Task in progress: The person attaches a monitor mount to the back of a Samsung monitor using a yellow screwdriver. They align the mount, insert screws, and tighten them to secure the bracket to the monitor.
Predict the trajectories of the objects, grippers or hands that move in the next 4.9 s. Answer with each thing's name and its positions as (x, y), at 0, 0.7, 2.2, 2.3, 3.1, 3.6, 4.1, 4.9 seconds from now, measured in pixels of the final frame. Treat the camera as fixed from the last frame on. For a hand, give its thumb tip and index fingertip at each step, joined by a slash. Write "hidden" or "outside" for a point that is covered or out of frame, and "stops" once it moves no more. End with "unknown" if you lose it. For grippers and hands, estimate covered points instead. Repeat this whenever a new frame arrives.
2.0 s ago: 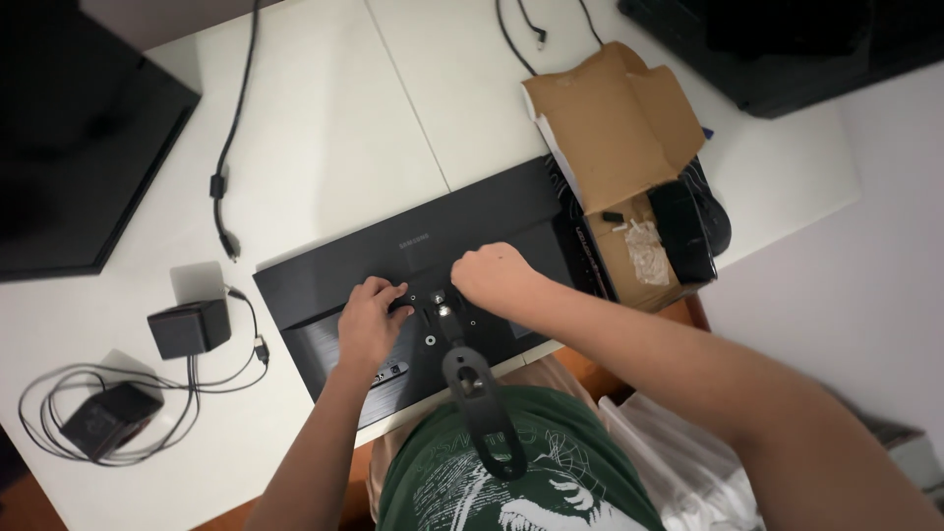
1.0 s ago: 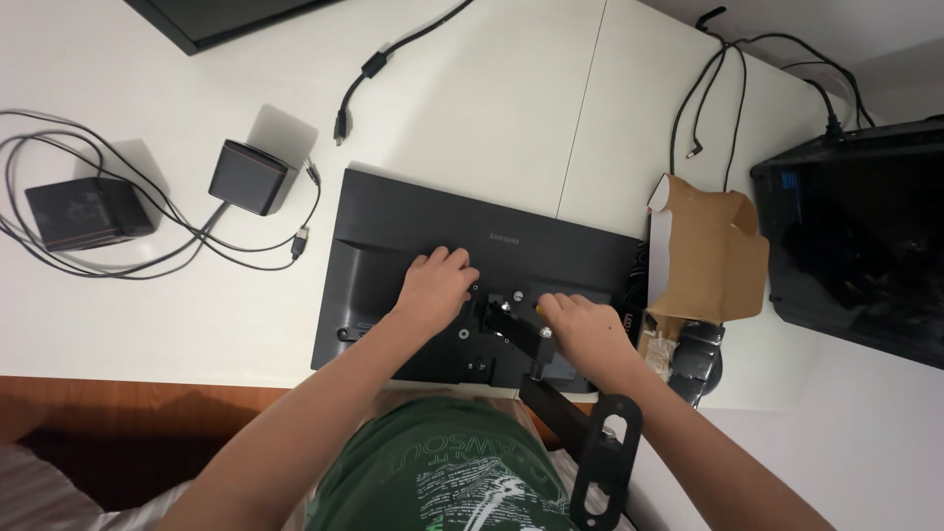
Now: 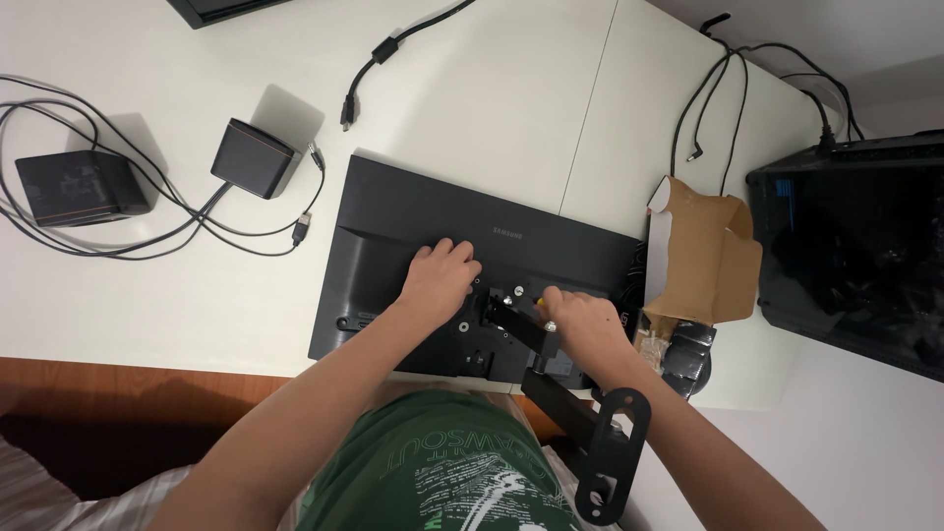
yellow-handled screwdriver: (541, 302) (546, 306) hidden hidden hidden hidden hidden (576, 330)
left hand: (466, 287)/(466, 278) (468, 288)/(468, 278) (466, 287)/(468, 276) (466, 287)/(469, 275) (465, 283)/(467, 272) (464, 283)/(469, 270) (451, 281)/(460, 259) (486, 354)/(480, 342)
right hand: (541, 310)/(559, 312) (558, 320)/(560, 308) (538, 300)/(561, 314) (541, 298)/(561, 310) (546, 309)/(550, 297) (537, 296)/(551, 299) (529, 284)/(538, 288) (570, 336)/(571, 324)

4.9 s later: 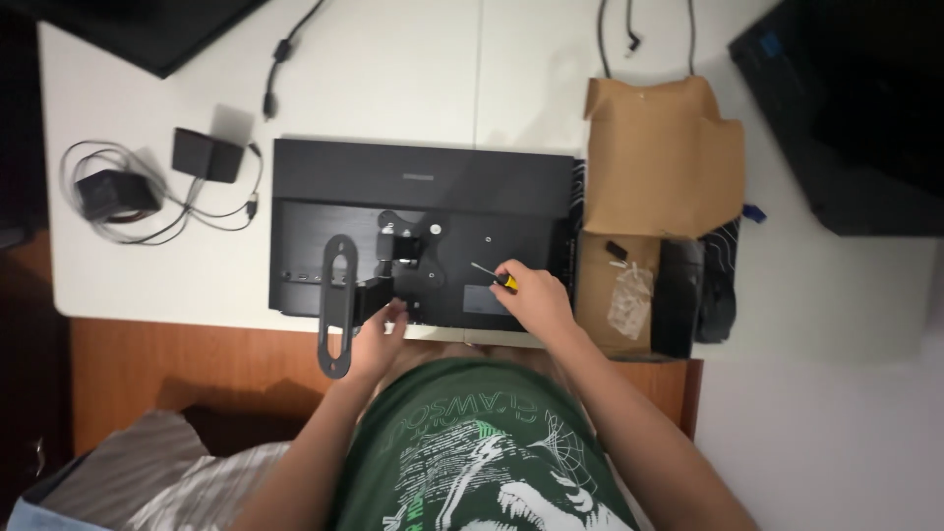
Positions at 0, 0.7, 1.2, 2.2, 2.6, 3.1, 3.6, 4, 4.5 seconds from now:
yellow-handled screwdriver: (506, 282) (513, 288) (508, 279) (503, 280) (508, 288) (501, 296) (493, 300) (498, 284) (496, 275)
left hand: (403, 315)/(401, 304) (436, 287)/(434, 279) (435, 291)/(432, 288) (478, 290)/(478, 286) (471, 288)/(471, 282) (467, 293)/(468, 288) (465, 294)/(469, 291) (456, 300)/(464, 291) (449, 313)/(453, 290)
right hand: (493, 288)/(500, 275) (502, 291)/(513, 280) (502, 284)/(512, 275) (489, 280)/(491, 270) (484, 291)/(485, 285) (478, 303)/(484, 292) (473, 303)/(478, 295) (475, 286)/(479, 282) (480, 277)/(482, 270)

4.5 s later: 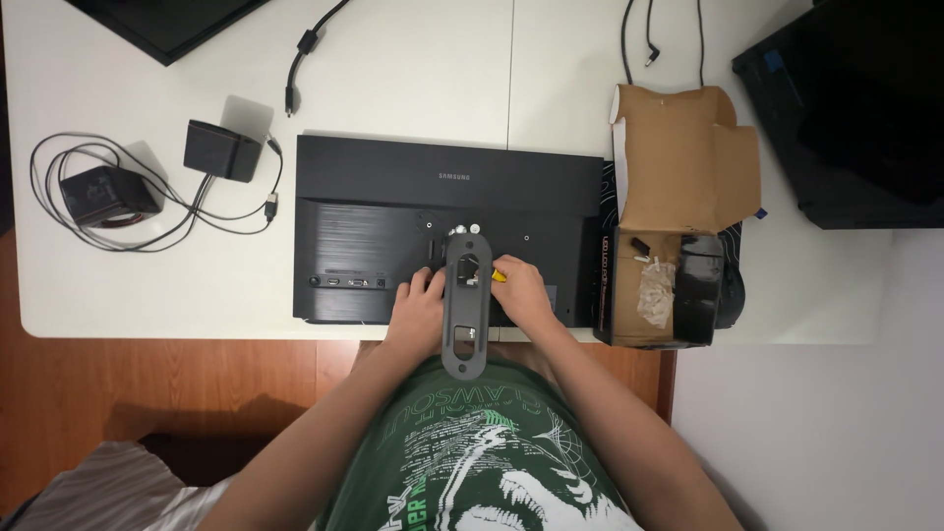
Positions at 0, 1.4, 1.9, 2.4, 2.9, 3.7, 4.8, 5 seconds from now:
yellow-handled screwdriver: (499, 276) (499, 272) (495, 270) (493, 272) (494, 269) (567, 283) (552, 291) (545, 287)
left hand: (451, 316)/(454, 293) (447, 325)/(452, 298) (432, 288)/(435, 263) (434, 287)/(436, 261) (459, 302)/(456, 288) (477, 289)/(473, 282) (478, 287)/(471, 271) (485, 285)/(481, 274)
right hand: (482, 279)/(483, 271) (471, 282)/(487, 289) (471, 279)/(490, 279) (478, 274)/(488, 267) (478, 275)/(490, 272) (551, 284)/(550, 292) (538, 294)/(539, 293) (534, 291)/(537, 290)

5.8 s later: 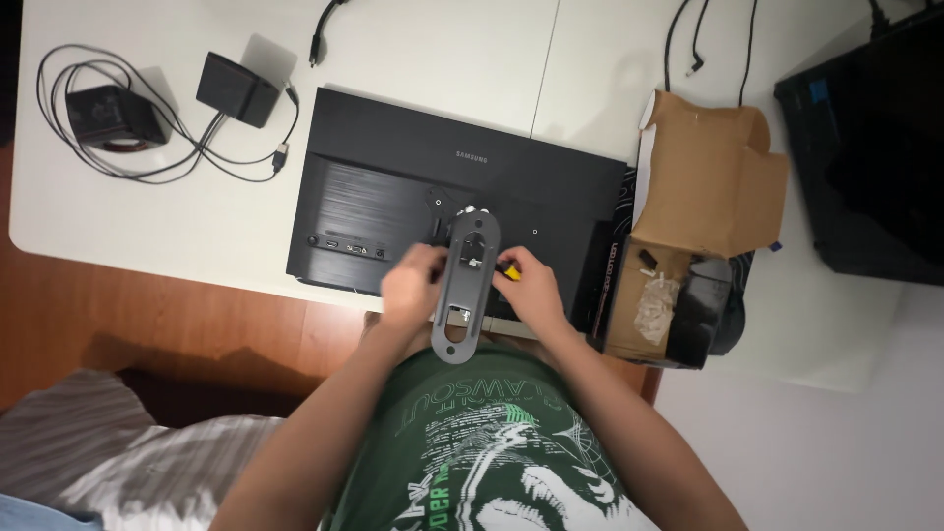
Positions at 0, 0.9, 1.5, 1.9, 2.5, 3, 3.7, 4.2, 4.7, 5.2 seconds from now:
yellow-handled screwdriver: (509, 271) (517, 272) (521, 277) (497, 289) hidden hidden hidden hidden hidden hidden
left hand: (446, 272)/(448, 250) (441, 271)/(434, 251) (443, 282)/(443, 270) (439, 278)/(444, 266) (446, 279)/(448, 272) (448, 278)/(450, 271) (450, 276)/(451, 272) (453, 272)/(453, 268) stops
right hand: (490, 274)/(501, 261) (497, 275)/(508, 265) (517, 282)/(520, 267) (490, 296)/(489, 278) (477, 282)/(475, 272) (473, 289)/(470, 281) (476, 290)/(468, 279) (464, 289)/(461, 262) (484, 282)/(481, 277) (480, 284)/(482, 279)

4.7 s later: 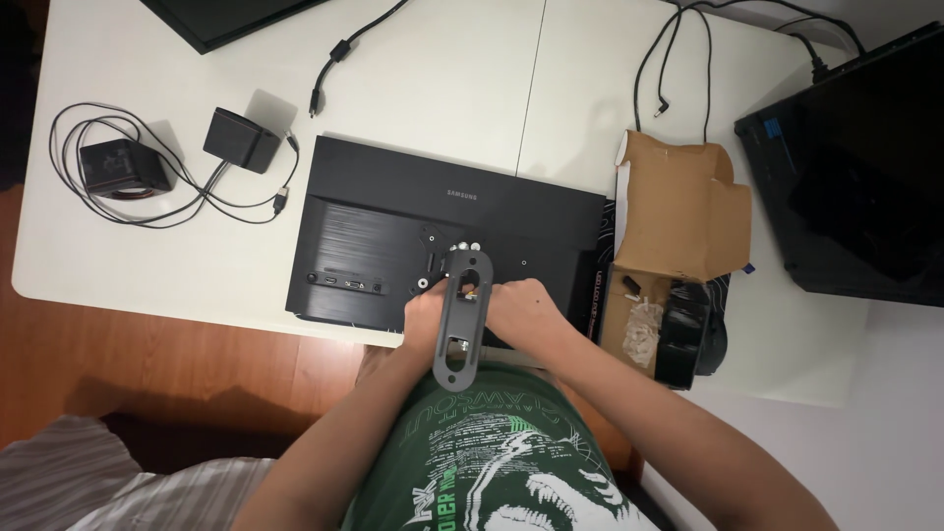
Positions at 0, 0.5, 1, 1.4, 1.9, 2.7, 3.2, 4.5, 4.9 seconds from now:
left hand: (467, 306)/(468, 292) (461, 304)/(465, 294) (461, 300)/(459, 293) (460, 314)/(460, 300) (454, 319)/(459, 307) (452, 316)/(460, 304) (457, 312)/(462, 305) (467, 301)/(471, 292) (447, 300)/(452, 294)
right hand: (495, 310)/(492, 305) (492, 310)/(494, 305) (485, 313)/(487, 300) (477, 303)/(498, 303) (490, 308)/(487, 297) (491, 303)/(479, 299) (482, 300)/(482, 283) (467, 293)/(476, 281) (495, 293)/(477, 292)

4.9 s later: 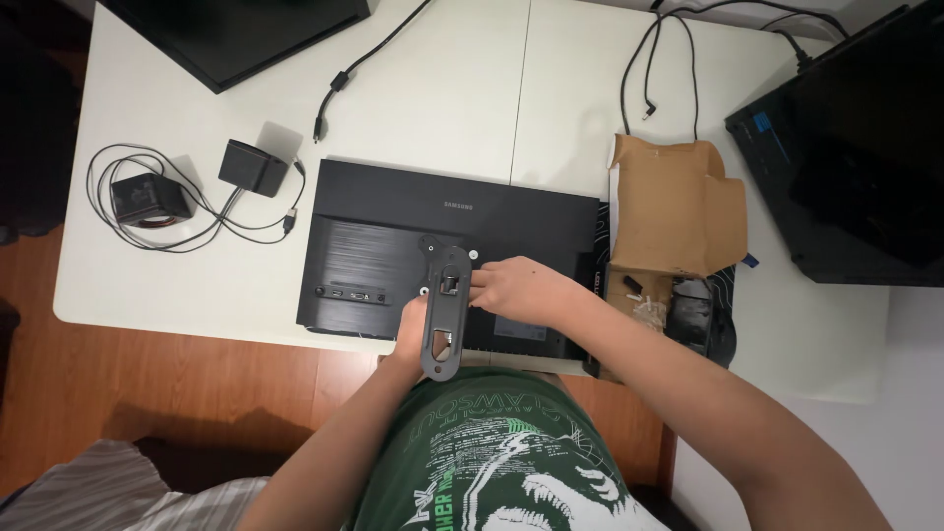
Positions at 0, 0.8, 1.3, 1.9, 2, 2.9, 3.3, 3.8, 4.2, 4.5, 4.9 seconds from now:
left hand: (449, 314)/(454, 308) (448, 317)/(451, 309) (435, 324)/(430, 304) (451, 330)/(452, 318) stops
right hand: (490, 302)/(473, 303) (482, 305)/(478, 300) (499, 335)/(494, 327) (505, 323)/(526, 327) (500, 327)/(501, 316) (516, 337)/(524, 329) (505, 330)/(491, 309) (506, 330)/(526, 334) (497, 333)/(504, 330) (498, 335)/(515, 331) (498, 332)/(518, 335)

